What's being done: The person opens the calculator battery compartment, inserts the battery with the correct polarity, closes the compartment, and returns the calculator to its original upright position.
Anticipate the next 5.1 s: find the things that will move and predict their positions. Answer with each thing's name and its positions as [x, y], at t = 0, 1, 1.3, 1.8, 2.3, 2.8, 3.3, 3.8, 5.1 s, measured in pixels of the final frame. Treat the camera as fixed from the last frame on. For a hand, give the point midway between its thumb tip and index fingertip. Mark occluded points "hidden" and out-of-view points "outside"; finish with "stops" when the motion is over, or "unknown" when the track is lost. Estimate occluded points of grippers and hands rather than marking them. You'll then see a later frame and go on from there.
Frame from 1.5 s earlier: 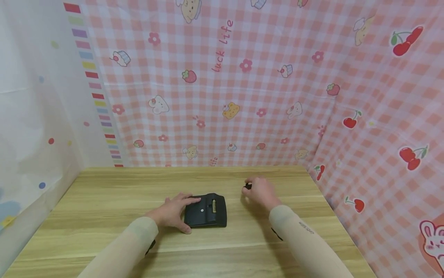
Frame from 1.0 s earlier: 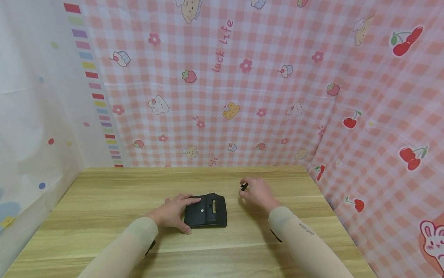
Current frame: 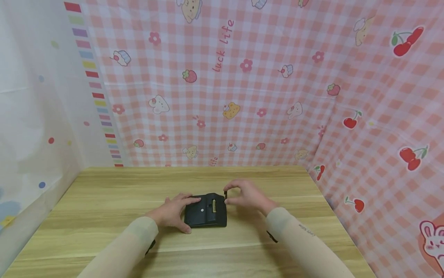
small black battery cover: [226, 195] [219, 203] [219, 203] [219, 204] [218, 205] stops
right hand: [224, 193] [214, 203] [213, 203] [213, 204] [212, 204] [211, 205] [210, 205] [214, 197] [218, 197]

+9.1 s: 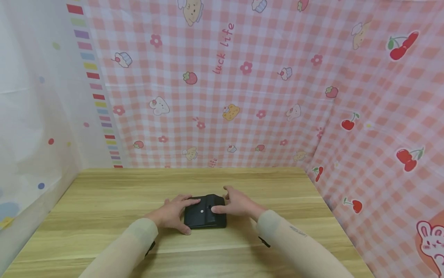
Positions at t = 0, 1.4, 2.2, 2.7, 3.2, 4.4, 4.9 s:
black desktop calculator: [205, 212] [205, 212] [205, 212] [204, 210] [206, 206] [206, 204] [203, 202]
small black battery cover: [214, 207] [213, 207] [213, 207] [213, 204] [214, 200] [215, 198] hidden
left hand: [196, 212] [196, 212] [194, 213] [191, 211] [190, 210] [190, 206] [187, 202]
right hand: [218, 195] [215, 206] [214, 207] [214, 206] [217, 203] [217, 201] [217, 197]

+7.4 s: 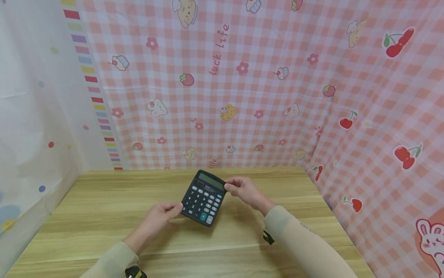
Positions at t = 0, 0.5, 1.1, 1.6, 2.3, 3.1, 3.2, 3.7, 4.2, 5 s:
right hand: [223, 184] [221, 179] [219, 172] [218, 173] [217, 178] [215, 185] [215, 186] [215, 188] stops

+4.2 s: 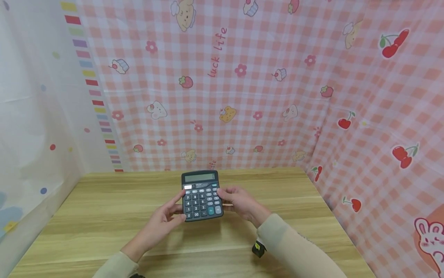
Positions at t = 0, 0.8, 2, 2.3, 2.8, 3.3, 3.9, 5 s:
black desktop calculator: [202, 196] [199, 195] [197, 188] [198, 186] [202, 183] [204, 179] stops
left hand: [187, 199] [184, 198] [180, 191] [181, 190] [186, 185] [189, 181] [191, 180] [192, 183]
right hand: [214, 190] [215, 192] [213, 189] [213, 187] [215, 184] [217, 180] [217, 180] [217, 183]

